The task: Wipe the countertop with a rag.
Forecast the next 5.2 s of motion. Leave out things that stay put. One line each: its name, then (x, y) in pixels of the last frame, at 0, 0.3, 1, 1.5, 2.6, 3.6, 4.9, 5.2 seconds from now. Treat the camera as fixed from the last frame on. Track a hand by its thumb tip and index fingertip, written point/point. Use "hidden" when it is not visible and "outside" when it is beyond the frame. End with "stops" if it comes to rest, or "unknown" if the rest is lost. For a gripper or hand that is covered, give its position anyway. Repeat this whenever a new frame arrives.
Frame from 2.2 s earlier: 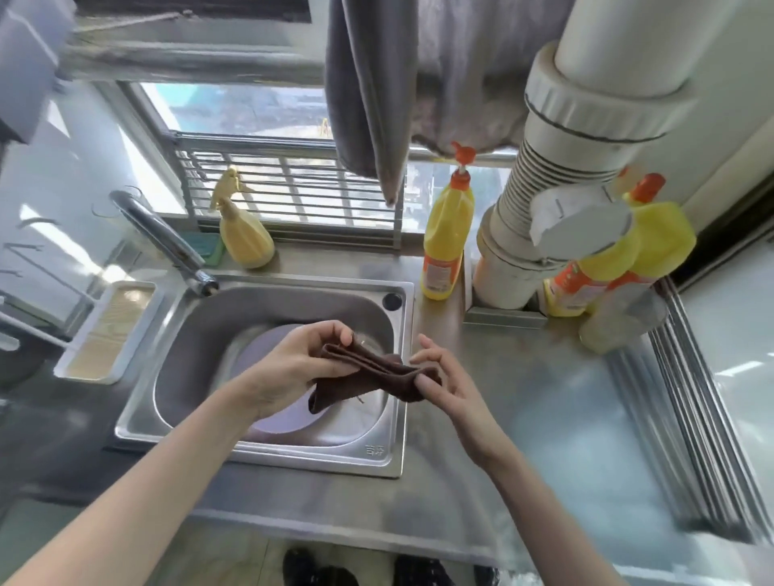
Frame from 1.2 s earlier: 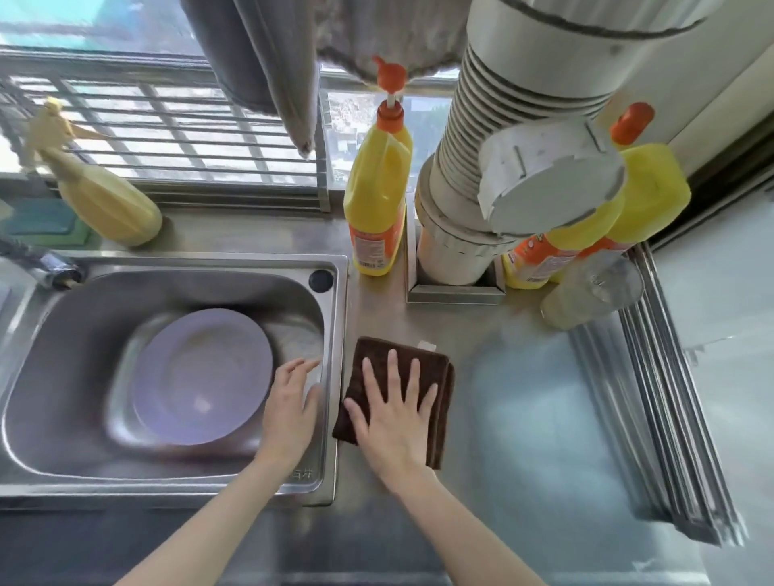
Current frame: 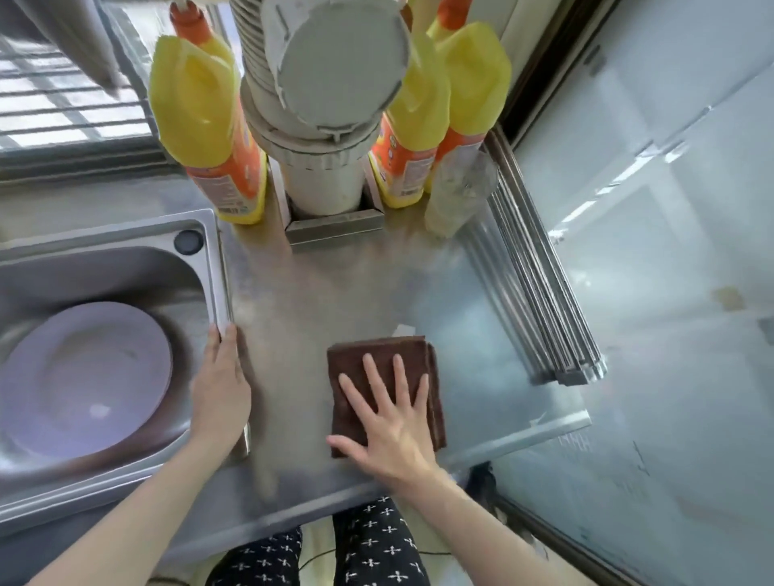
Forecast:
brown rag: (385, 393) (505, 402) (352, 457) (123, 538) outside outside outside outside
left hand: (232, 356)/(229, 323) (241, 367)/(237, 330) (136, 503)/(115, 463) outside outside outside outside outside
right hand: (332, 432)/(346, 374) (451, 414)/(480, 371) (277, 491)/(341, 432) (50, 578)/(85, 519) outside outside outside outside

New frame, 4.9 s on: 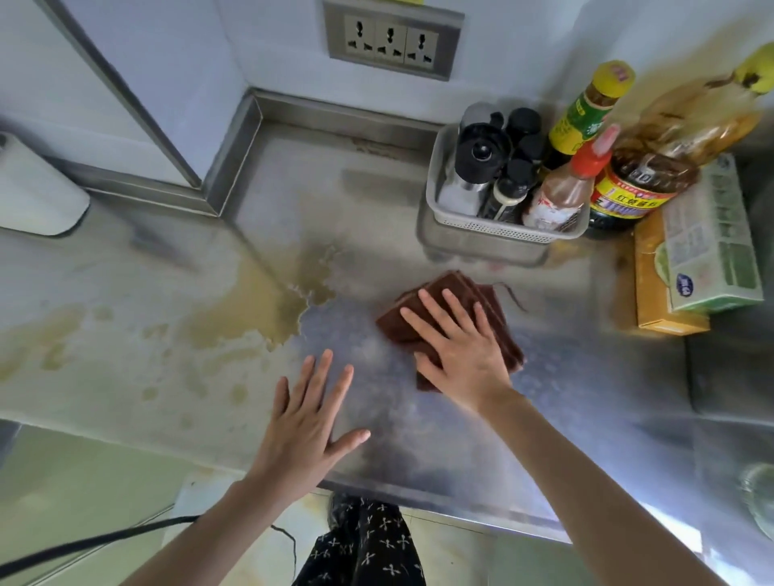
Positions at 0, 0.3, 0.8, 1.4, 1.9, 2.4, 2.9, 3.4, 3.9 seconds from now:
brown rag: (450, 329) (537, 329) (422, 412) (260, 413) (390, 266) (396, 275) (390, 245) (385, 193) (312, 190)
left hand: (367, 425)/(343, 364) (313, 412)/(274, 351) (288, 449)/(257, 380) (189, 423)/(174, 378) (199, 344)/(184, 308) (225, 302)/(205, 269) (237, 293)/(213, 261) (213, 287)/(189, 262) (195, 310)/(162, 286)
right hand: (421, 355)/(411, 312) (502, 323)/(544, 297) (399, 436)/(399, 388) (224, 444)/(227, 397) (360, 265)/(383, 235) (383, 290)/(383, 257) (361, 237)/(384, 217) (361, 190)/(378, 166) (297, 203)/(291, 176)

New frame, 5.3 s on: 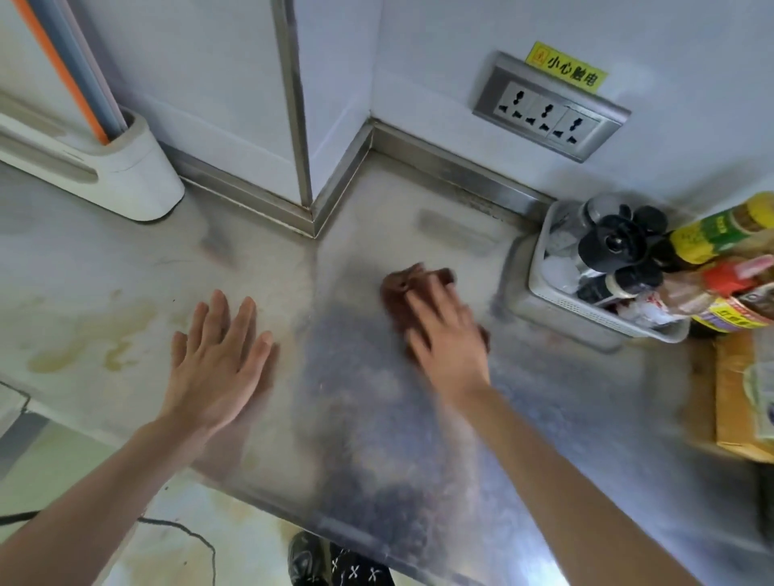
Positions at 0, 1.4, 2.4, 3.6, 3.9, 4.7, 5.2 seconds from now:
brown rag: (429, 312) (348, 403) (362, 322) (199, 296) (234, 382) (142, 365) (237, 265)
left hand: (266, 332)/(245, 293) (161, 441)/(101, 367) (94, 396)/(8, 308) (10, 406)/outside outside (18, 403)/outside outside
right hand: (415, 332)/(413, 301) (321, 409)/(338, 366) (331, 313)/(365, 297) (188, 322)/(179, 284) (202, 386)/(233, 353) (89, 359)/(148, 335) (208, 262)/(244, 239)

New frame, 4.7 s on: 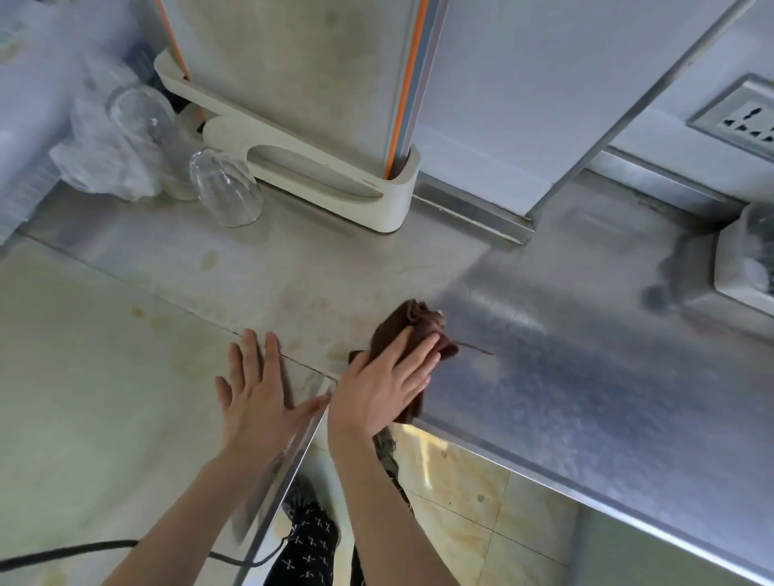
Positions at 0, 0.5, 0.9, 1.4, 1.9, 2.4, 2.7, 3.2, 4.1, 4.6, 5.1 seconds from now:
brown rag: (404, 356) (462, 270) (371, 296) (337, 280) (315, 298) (235, 410) (266, 323) (169, 312) (31, 291) (2, 285) outside
left hand: (329, 387)/(263, 326) (294, 370)/(210, 323) (286, 379)/(204, 337) (248, 384)/(151, 356) (217, 413)/(106, 390) (202, 468)/(96, 435) (148, 456)/(50, 441) (126, 463)/(43, 447) (55, 442)/outside (67, 446)/outside (51, 450)/outside
right hand: (366, 351)/(400, 331) (439, 268)/(463, 246) (348, 319)/(352, 283) (314, 286)/(328, 256) (303, 319)/(293, 290) (241, 458)/(208, 418) (244, 339)/(241, 307) (162, 335)/(147, 308) (23, 324)/outside outside outside

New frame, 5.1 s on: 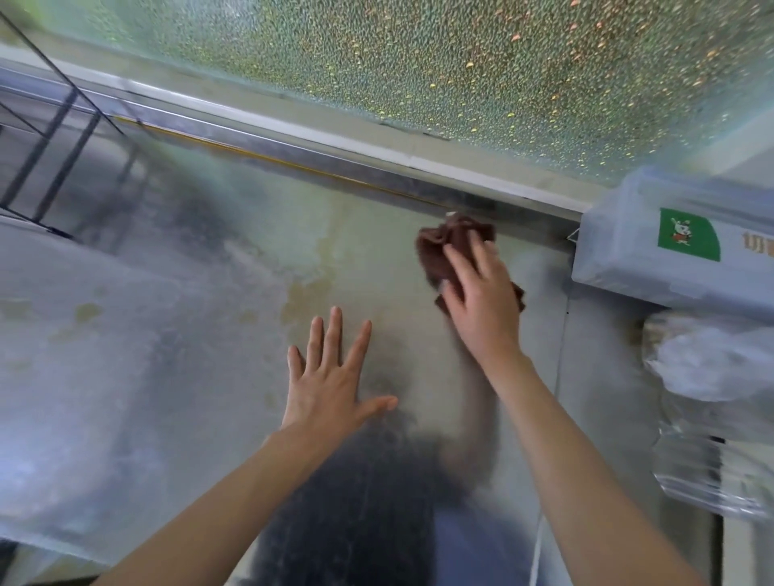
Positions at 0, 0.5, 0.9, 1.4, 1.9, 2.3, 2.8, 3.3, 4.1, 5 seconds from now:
brown rag: (467, 266) (360, 258) (394, 230) (398, 257) (295, 339) (457, 344) (366, 413) (362, 467) (441, 466) (522, 467)
left hand: (400, 391)/(364, 314) (318, 363)/(253, 278) (317, 361)/(253, 279) (270, 408)/(214, 314) (286, 447)/(220, 353) (287, 458)/(223, 356) (294, 480)/(235, 366) (298, 525)/(275, 403) (393, 526)/(390, 401) (414, 507)/(397, 385)
right hand: (448, 279)/(452, 248) (347, 282)/(339, 248) (370, 231)/(382, 207) (383, 272)/(383, 243) (291, 368)/(273, 333) (433, 352)/(442, 320) (353, 443)/(348, 404) (335, 486)/(347, 448) (414, 482)/(431, 445) (483, 467)/(514, 438)

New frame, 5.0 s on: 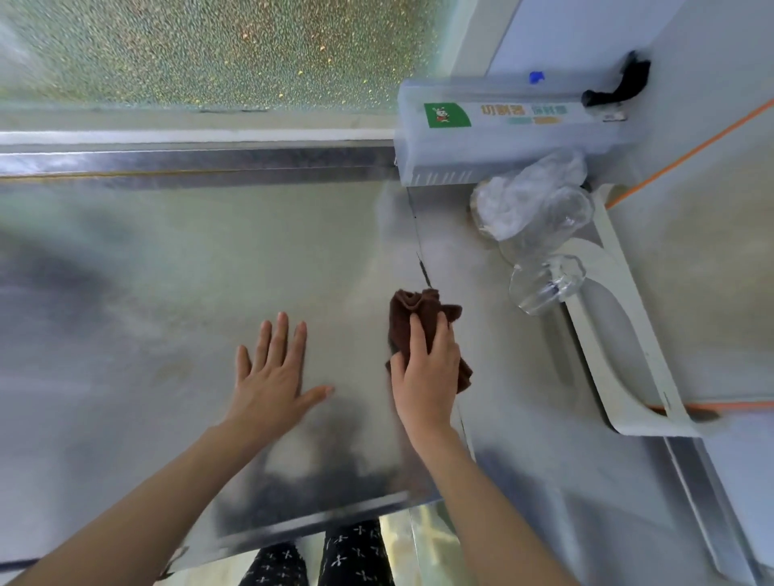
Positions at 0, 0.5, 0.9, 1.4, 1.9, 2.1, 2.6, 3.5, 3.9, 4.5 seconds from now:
brown rag: (427, 341) (337, 452) (408, 430) (317, 428) (210, 451) (245, 416) (165, 374) (115, 293) (143, 222) (166, 264)
left hand: (337, 384)/(300, 317) (265, 466)/(233, 389) (261, 511)/(224, 408) (149, 531)/(119, 420) (162, 511)/(108, 420) (163, 506)/(112, 418) (62, 390)/(33, 348) (60, 378)/(41, 346) (63, 379)/(42, 346) (56, 382)/(42, 347)
right hand: (400, 356)/(413, 322) (307, 488)/(313, 436) (379, 431)/(400, 397) (301, 462)/(299, 419) (181, 484)/(184, 436) (224, 447)/(225, 402) (142, 408)/(138, 362) (112, 321)/(92, 291) (118, 242)/(120, 211) (153, 293)/(145, 258)

